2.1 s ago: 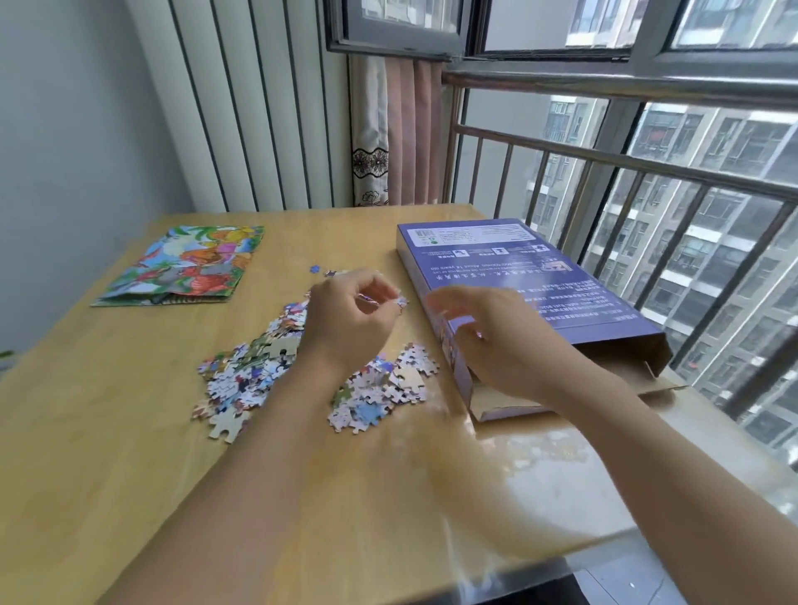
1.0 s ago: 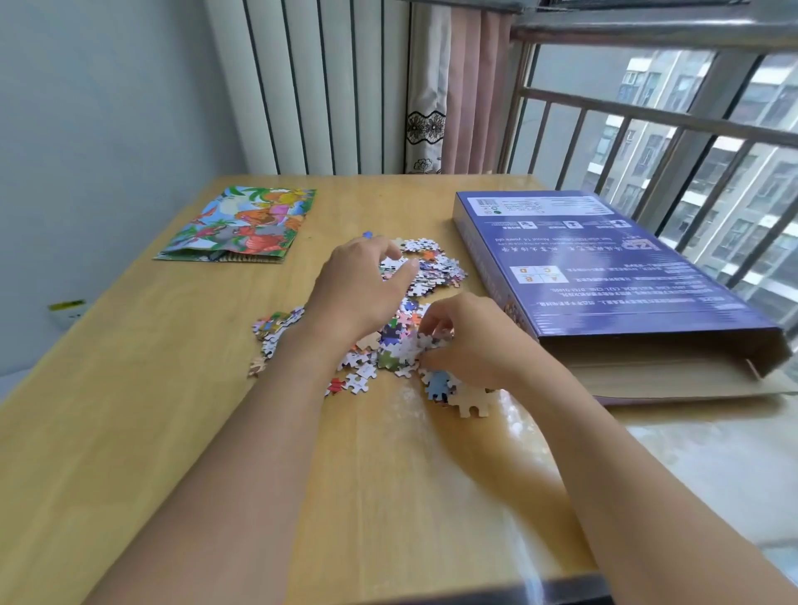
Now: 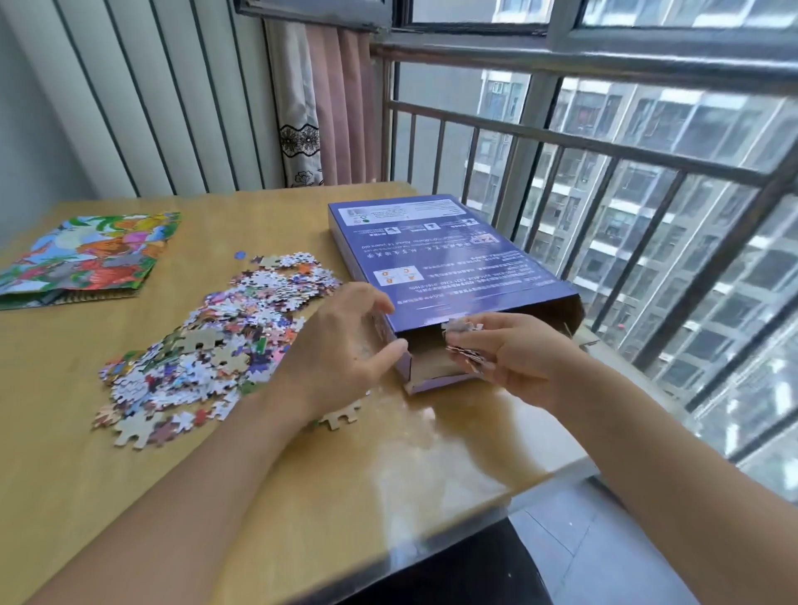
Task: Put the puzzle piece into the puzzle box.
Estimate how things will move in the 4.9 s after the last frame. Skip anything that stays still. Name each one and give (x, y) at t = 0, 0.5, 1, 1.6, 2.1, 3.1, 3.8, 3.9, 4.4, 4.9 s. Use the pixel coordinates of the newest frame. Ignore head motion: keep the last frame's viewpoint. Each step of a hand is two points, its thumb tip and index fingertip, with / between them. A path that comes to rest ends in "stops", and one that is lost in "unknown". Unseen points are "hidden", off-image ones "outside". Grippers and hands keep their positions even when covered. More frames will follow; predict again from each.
small bunch of puzzle pieces: (465, 343) (468, 327) (444, 334) stops
handful of puzzle pieces: hidden hidden hidden hidden hidden hidden (282, 339) (282, 338) (285, 329) (314, 294)
left hand: (402, 341)/(394, 313) (428, 404)/(426, 346) (431, 397)/(421, 393) (448, 403)/(415, 386) (411, 391)/(392, 378) (246, 315)/(230, 293) (229, 297)/(233, 297) (224, 290)/(233, 295) (213, 277)/(228, 280) (249, 260)/(260, 268)
right hand: (446, 343)/(446, 335) (476, 319)/(472, 305) (483, 357)/(476, 348) (468, 384)/(464, 365) (410, 408)/(403, 390) (302, 420)/(333, 389) (232, 401)/(258, 303) (236, 394)/(265, 307) (257, 358)/(278, 331) (280, 311)/(294, 309)

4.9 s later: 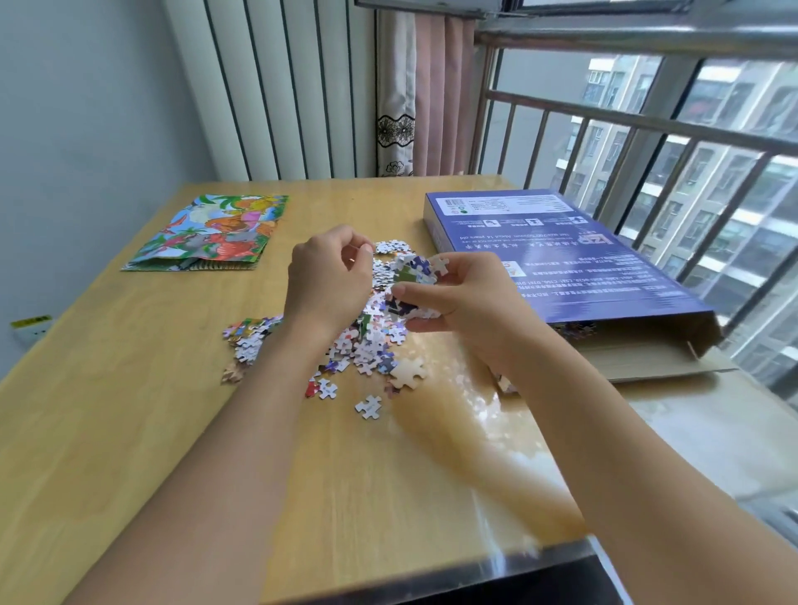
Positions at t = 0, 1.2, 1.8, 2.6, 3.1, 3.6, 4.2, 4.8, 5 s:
handful of puzzle pieces: (413, 282) (549, 353) (520, 342) (560, 326) (560, 326) (560, 326) hidden hidden hidden
left hand: (363, 242)/(371, 251) (527, 404)/(511, 373) (534, 398)/(514, 373) (502, 350)/(497, 336) (406, 307)/(428, 288) (296, 293)/(292, 297) (320, 287)/(334, 286) (322, 280)/(344, 281) (326, 275)/(344, 281)
right hand: (394, 294)/(406, 294) (547, 367)/(550, 339) (537, 374)/(536, 357) (567, 355)/(580, 366) (520, 358)/(516, 354) (339, 399)/(370, 340) (368, 401)/(366, 286) (364, 364)/(349, 315) (368, 353)/(349, 317)

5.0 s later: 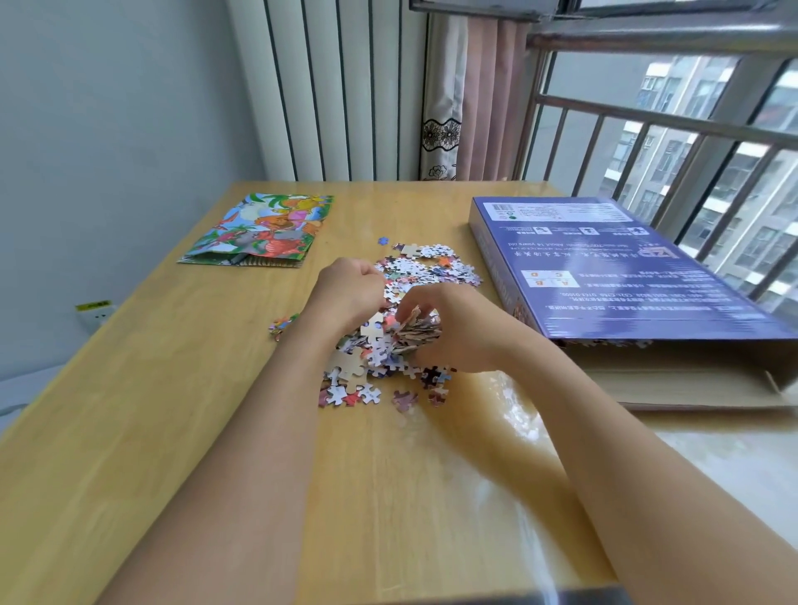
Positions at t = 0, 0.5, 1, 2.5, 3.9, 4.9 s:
stacked handful of puzzle pieces: (416, 329) (429, 296) (596, 335) hidden hidden hidden
left hand: (373, 276)/(390, 283) (376, 254)/(383, 268) (514, 294)/(515, 288) (571, 403)/(560, 404) (371, 291)/(367, 287) (379, 279)/(387, 278)
right hand: (413, 359)/(395, 321) (418, 315)/(413, 299) (568, 362)/(560, 338) (614, 369)/(594, 342) (405, 277)/(440, 266) (416, 312)/(424, 303)

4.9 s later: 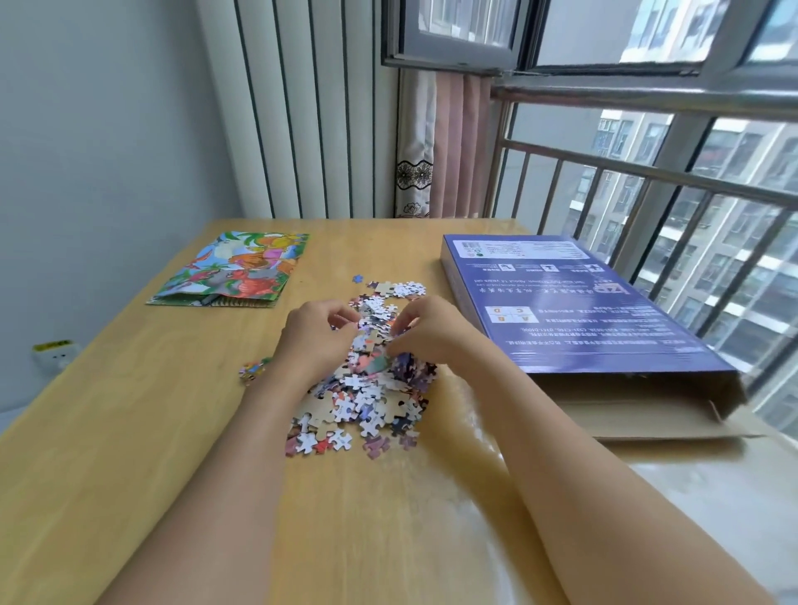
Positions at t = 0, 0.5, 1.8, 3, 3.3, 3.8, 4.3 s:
small bunch of puzzle pieces: (399, 339) (435, 325) (573, 394) (587, 387) stops
purple and white puzzle piece: hidden hidden (571, 470) (552, 518) (584, 593) (620, 423) hidden
left hand: (351, 319)/(359, 318) (374, 285)/(381, 287) (549, 446)/(546, 443) (544, 449)/(539, 441) stops
right hand: (387, 352)/(395, 342) (410, 312)/(414, 314) (589, 415)/(574, 419) (571, 569)/(542, 509) outside/(563, 575) (610, 421)/(606, 419) (620, 417)/(614, 418)

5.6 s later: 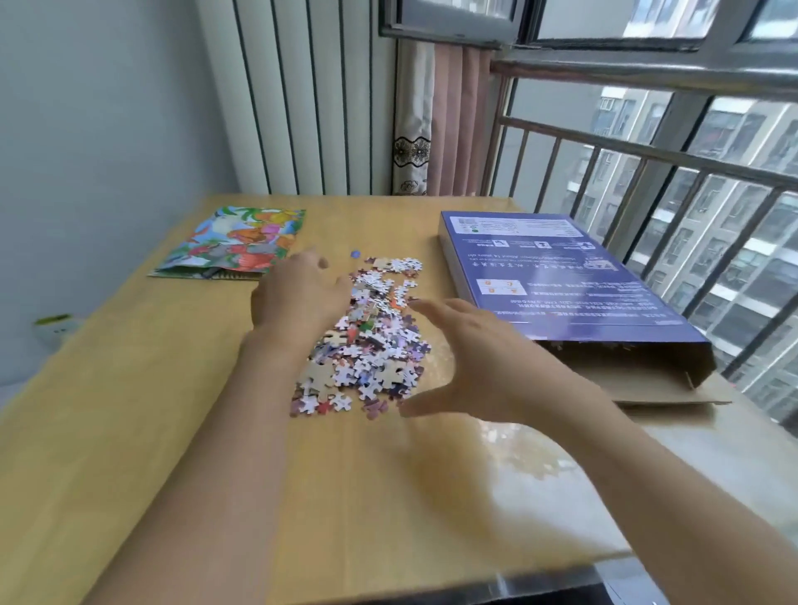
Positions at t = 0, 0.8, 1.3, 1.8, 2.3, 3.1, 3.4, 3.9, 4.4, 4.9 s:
small bunch of puzzle pieces: hidden (380, 310) (392, 321) (453, 312) (614, 378) (592, 368) (601, 360) (601, 360) (601, 360) hidden
left hand: (345, 276)/(329, 273) (327, 295)/(328, 301) (337, 263)/(340, 277) (381, 248)/(393, 258) (533, 392)/(529, 372) (528, 410)/(531, 411) (529, 408)/(529, 409) (528, 405)/(526, 408) (522, 398)/(515, 401) (321, 311)/(310, 321)
right hand: (396, 415)/(406, 302) (376, 332)/(372, 292) (384, 340)/(379, 323) (434, 307)/(436, 305) (589, 372)/(590, 367) (627, 376)/(598, 340) (592, 407)/(556, 396) (580, 376)/(598, 408) (572, 377)/(562, 356) (337, 326)/(383, 308)

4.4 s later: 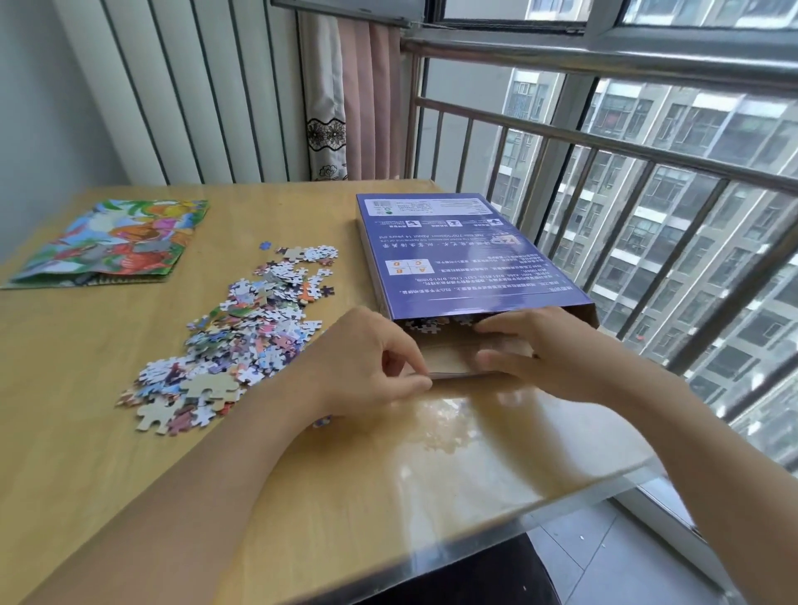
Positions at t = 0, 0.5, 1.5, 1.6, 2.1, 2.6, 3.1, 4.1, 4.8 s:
large handful of puzzle pieces: hidden hidden (263, 289) (245, 301) (255, 323) (245, 324) (276, 274) (492, 312) (472, 347)
left hand: (430, 377)/(423, 381) (221, 310)/(210, 322) (191, 296)/(207, 299) (201, 298)/(216, 300) (209, 297)/(227, 304) (205, 283)/(224, 294) (209, 254)/(231, 275) (428, 361)/(430, 331) (434, 374)/(420, 377)
right hand: (478, 350)/(471, 330) (229, 325)/(288, 300) (193, 286)/(236, 275) (213, 327)/(239, 283) (250, 368)/(237, 291) (247, 335)/(242, 306) (260, 296)/(275, 291) (482, 334)/(469, 307) (482, 372)/(473, 320)

